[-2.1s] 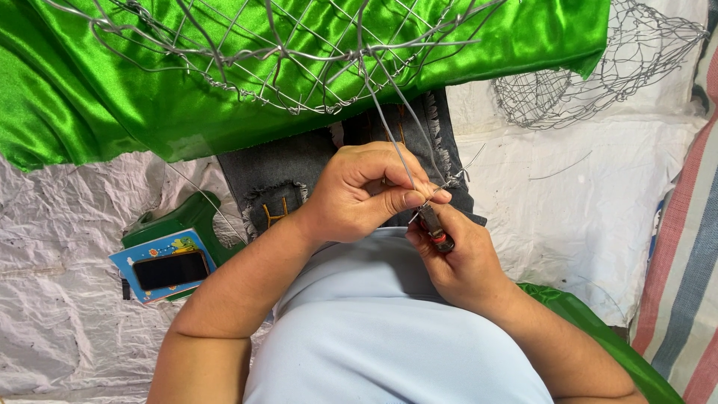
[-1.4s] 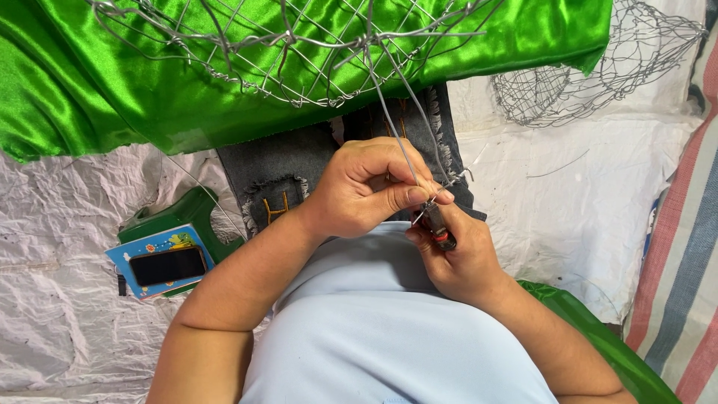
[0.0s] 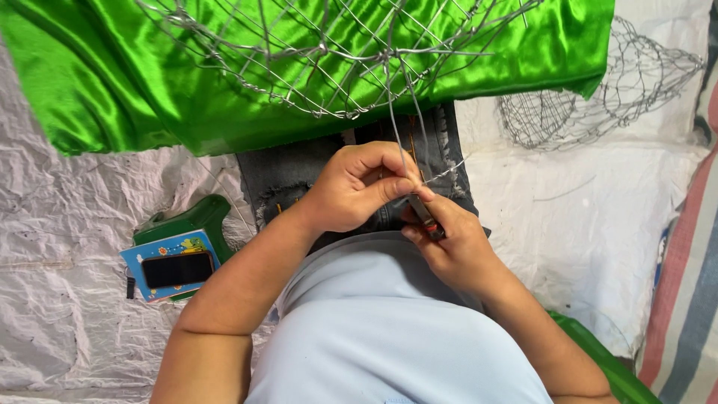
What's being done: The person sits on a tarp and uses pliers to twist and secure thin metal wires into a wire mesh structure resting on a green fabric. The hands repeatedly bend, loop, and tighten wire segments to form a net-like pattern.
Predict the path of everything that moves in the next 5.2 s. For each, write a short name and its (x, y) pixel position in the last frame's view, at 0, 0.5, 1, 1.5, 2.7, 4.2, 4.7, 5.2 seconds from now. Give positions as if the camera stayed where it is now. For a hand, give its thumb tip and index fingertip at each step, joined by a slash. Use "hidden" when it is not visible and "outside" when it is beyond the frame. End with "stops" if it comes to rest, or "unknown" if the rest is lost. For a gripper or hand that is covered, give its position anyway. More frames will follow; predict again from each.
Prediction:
red and black pliers: (427, 218) (476, 173) (395, 135) (433, 120) (433, 117) (430, 125) (411, 147) (417, 136)
large wire mesh basket: (342, 43) (316, 41) (298, 44) (304, 43) (314, 40) (308, 56) stops
left hand: (413, 185)/(411, 185) (330, 139)/(342, 131) (342, 154)/(343, 152) (341, 128)/(342, 118) (329, 126)/(334, 125) (362, 142)/(342, 129) (343, 126)/(341, 119) (343, 117)/(343, 115)
right hand: (400, 224)/(410, 205) (437, 174)/(443, 143) (352, 118)/(364, 128) (368, 106)/(396, 108) (390, 114)/(405, 109) (390, 117)/(405, 109) (372, 140)/(383, 138) (380, 126)/(391, 129)

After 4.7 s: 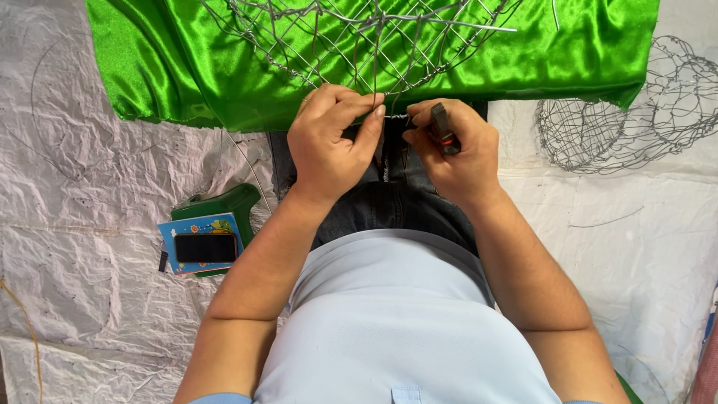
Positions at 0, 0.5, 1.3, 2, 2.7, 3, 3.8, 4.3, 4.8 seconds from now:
red and black pliers: (444, 132) (451, 123) (465, 112) (454, 107) (580, 51) (585, 52) (576, 139) (437, 185) (436, 191)
large wire mesh basket: (361, 34) (358, 37) (360, 37) (369, 44) outside outside outside outside (385, 3)
left hand: (381, 104)/(380, 97) (382, 97)/(382, 94) (377, 95)/(373, 90) (379, 94)/(369, 99) (439, 50)/(438, 16) (433, 43)/(423, 4) (396, 82)/(362, 44) (403, 104)/(367, 114) (400, 128)/(395, 122)
right hand: (407, 124)/(418, 121) (416, 112)/(426, 115) (432, 106)/(440, 102) (426, 99)/(430, 100) (504, 40)/(528, 26) (504, 52)/(530, 29) (509, 139)/(530, 117) (399, 196)/(400, 179) (408, 203)/(409, 191)

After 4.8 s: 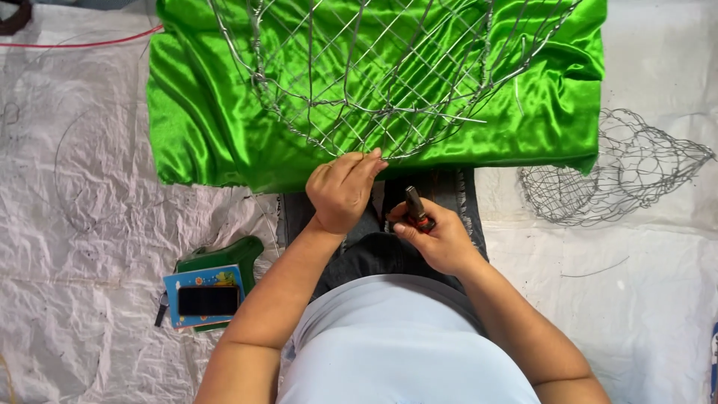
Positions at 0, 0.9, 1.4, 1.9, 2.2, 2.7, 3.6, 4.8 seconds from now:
red and black pliers: (418, 214) (416, 214) (431, 213) (456, 185) (459, 182) (416, 244) (419, 231) (439, 268)
large wire mesh basket: (370, 65) (375, 82) (378, 92) (379, 93) (381, 96) (381, 108) (385, 114) (375, 117)
left hand: (385, 160)/(380, 154) (397, 169)/(395, 148) (393, 176)/(392, 171) (400, 194)/(397, 188) (388, 196)/(392, 194) (386, 197)/(392, 195) (384, 199)/(390, 204) (402, 206)/(405, 211)
right hand: (394, 225)/(395, 214) (392, 225)/(397, 226) (410, 216)/(408, 209) (425, 181)/(437, 171) (433, 176)/(443, 167) (412, 262)/(400, 250) (413, 253)/(404, 232) (440, 291)/(416, 271)

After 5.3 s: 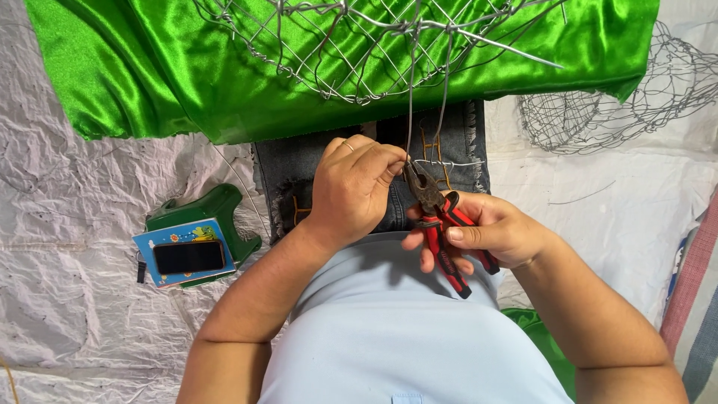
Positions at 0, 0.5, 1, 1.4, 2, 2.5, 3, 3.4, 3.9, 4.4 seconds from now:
red and black pliers: (440, 217) (443, 213) (437, 211) (435, 213) (434, 206) (435, 208) (428, 198) (431, 211) (426, 190) (399, 173)
large wire mesh basket: (365, 34) (362, 30) (360, 29) (357, 29) (353, 31) (350, 37) stops
left hand: (400, 155)/(405, 166) (395, 155)/(405, 168) (400, 162)/(403, 171) (396, 157)/(401, 176) (394, 157)/(396, 179) (396, 170)/(388, 191) (396, 170)/(382, 191) (394, 165)/(381, 187) (388, 157)/(387, 163) (360, 133)/(369, 139)
right hand: (449, 236)/(412, 219) (453, 238)/(425, 228) (439, 234)/(419, 226) (436, 237)/(420, 232) (431, 229)/(435, 218) (430, 233)/(439, 224) (451, 196)/(432, 180) (437, 219)/(423, 194) (417, 213)/(413, 184) (390, 199)/(391, 154)

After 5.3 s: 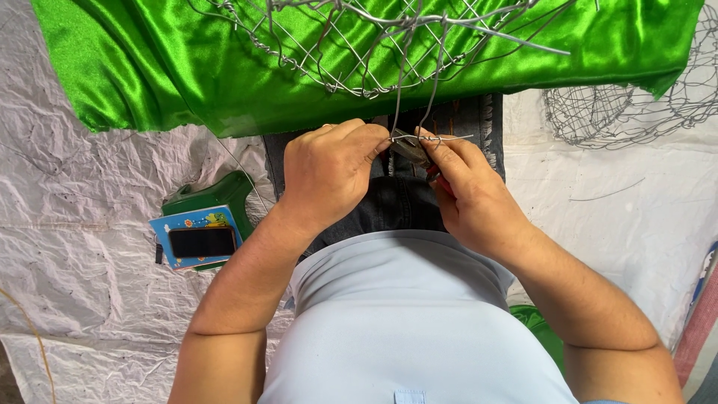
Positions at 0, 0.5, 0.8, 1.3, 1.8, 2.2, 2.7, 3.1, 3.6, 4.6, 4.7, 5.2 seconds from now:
red and black pliers: (422, 159) (418, 155) (417, 158) (416, 157) (433, 185) (432, 192) (440, 185) (438, 185) (449, 191) (442, 184) (442, 183) (449, 178)
left hand: (377, 132)/(385, 144) (381, 134)/(389, 143) (381, 136)/(389, 140) (379, 135)/(384, 143) (382, 134)/(393, 135) (388, 139)/(401, 138) (409, 135)/(423, 120) (419, 123)/(421, 123) (424, 124)/(423, 130) (416, 132)/(409, 154) (418, 132)/(411, 152) (414, 130)/(411, 148)
right hand: (433, 180)/(419, 138) (435, 176)/(421, 128) (425, 179)/(419, 134) (432, 179)/(421, 134) (429, 215)/(414, 174) (437, 220)/(410, 196) (443, 213)/(419, 187) (438, 215)/(417, 185) (451, 221)/(426, 195) (427, 203)/(427, 169) (431, 211)/(428, 177) (445, 206)/(444, 176)

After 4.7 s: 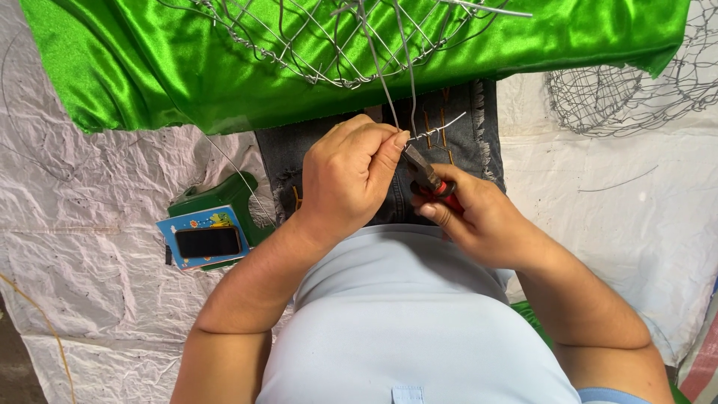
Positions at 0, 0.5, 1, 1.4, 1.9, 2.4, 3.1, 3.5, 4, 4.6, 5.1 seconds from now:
red and black pliers: (433, 182) (442, 176) (437, 172) (429, 188) (438, 178) (439, 173) (437, 172) (439, 172) (422, 162) (410, 160) (408, 160)
large wire mesh basket: (342, 25) (343, 22) (342, 10) (339, 5) (337, 5) (338, 5) (338, 8) (336, 5) outside outside outside
left hand: (400, 132)/(397, 152) (397, 130)/(397, 148) (394, 128)/(401, 149) (396, 119)/(395, 150) (398, 141)/(404, 139) (405, 147)/(403, 138) (393, 151)/(390, 140) (388, 151)/(381, 135) (386, 144)/(383, 130) (384, 158)/(386, 143) (378, 160)/(384, 145)
right hand: (423, 210)/(420, 176) (438, 204)/(436, 174) (436, 182)/(434, 159) (428, 219)/(412, 197) (423, 196)/(422, 147) (425, 188)/(426, 136) (428, 185)/(430, 140) (427, 183)/(430, 141) (418, 179)/(419, 133) (413, 180)/(411, 143) (423, 174)/(413, 142)

